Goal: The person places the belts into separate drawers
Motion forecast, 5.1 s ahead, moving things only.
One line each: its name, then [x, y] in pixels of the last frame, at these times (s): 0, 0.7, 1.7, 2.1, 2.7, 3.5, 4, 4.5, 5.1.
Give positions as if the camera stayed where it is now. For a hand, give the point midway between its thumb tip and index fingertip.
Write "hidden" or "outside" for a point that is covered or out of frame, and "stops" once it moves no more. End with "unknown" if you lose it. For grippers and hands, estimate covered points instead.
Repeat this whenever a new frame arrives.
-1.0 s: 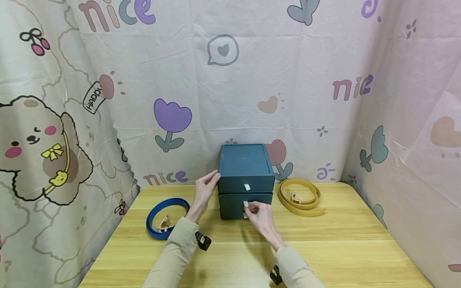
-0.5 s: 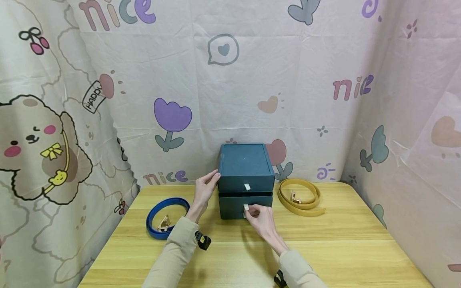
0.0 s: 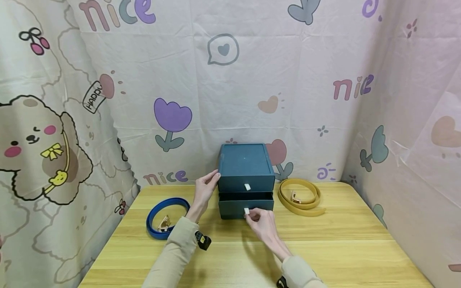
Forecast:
dark teal drawer with white pull tab: [246, 205] [246, 208] [247, 214] [247, 216] [247, 219] [248, 223] stops
right hand: [241, 218] [243, 223] [244, 232] [244, 235] [245, 240] [246, 247] [246, 250] stops

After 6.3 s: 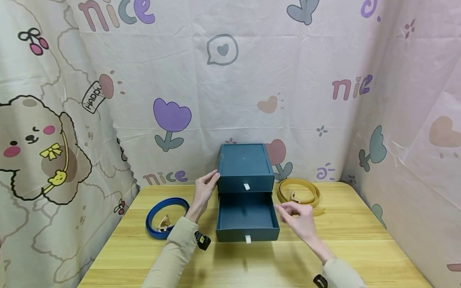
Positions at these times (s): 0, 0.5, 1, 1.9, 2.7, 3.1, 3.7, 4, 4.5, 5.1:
coiled yellow belt: [298, 195] [298, 195] [298, 195] [298, 196] [299, 197] [299, 197] [297, 197] [297, 195] [297, 191] [298, 186]
right hand: [274, 212] [293, 199] [296, 204] [294, 208] [298, 209] [298, 209] [298, 208] [298, 206] [297, 203] [300, 198]

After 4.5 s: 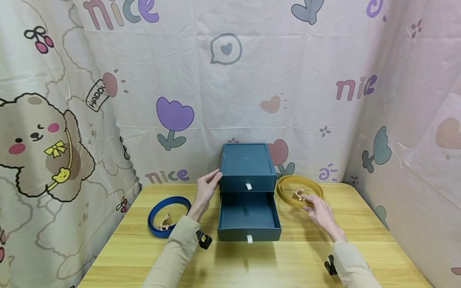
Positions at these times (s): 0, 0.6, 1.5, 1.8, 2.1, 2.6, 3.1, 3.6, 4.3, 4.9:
coiled yellow belt: [300, 192] [301, 187] [307, 185] [305, 192] [303, 196] [291, 206] [276, 209] [259, 211] [248, 211] [249, 209]
right hand: [300, 203] [303, 199] [315, 200] [316, 207] [314, 211] [304, 219] [288, 222] [270, 222] [255, 220] [257, 216]

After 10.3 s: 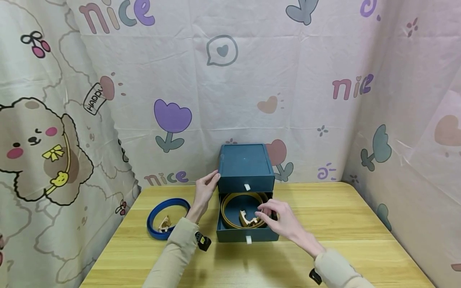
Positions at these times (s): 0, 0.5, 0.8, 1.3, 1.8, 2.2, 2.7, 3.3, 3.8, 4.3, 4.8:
dark teal drawer with white pull tab: [249, 232] [249, 232] [249, 232] [247, 233] [247, 233] [247, 231] [247, 230] [247, 227] [246, 222] [246, 219] [246, 216]
right hand: [253, 216] [251, 234] [247, 243] [244, 249] [244, 249] [245, 247] [244, 244] [243, 240] [243, 236] [243, 231] [242, 228]

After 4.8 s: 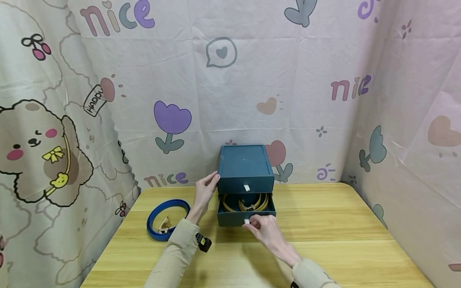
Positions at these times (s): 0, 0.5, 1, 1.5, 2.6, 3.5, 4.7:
dark teal drawer with white pull tab: [246, 216] [246, 213] [245, 210] [245, 208] [245, 204] [244, 201] [244, 199]
right hand: [242, 228] [242, 225] [242, 224] [241, 221] [240, 214] [240, 210] [239, 208]

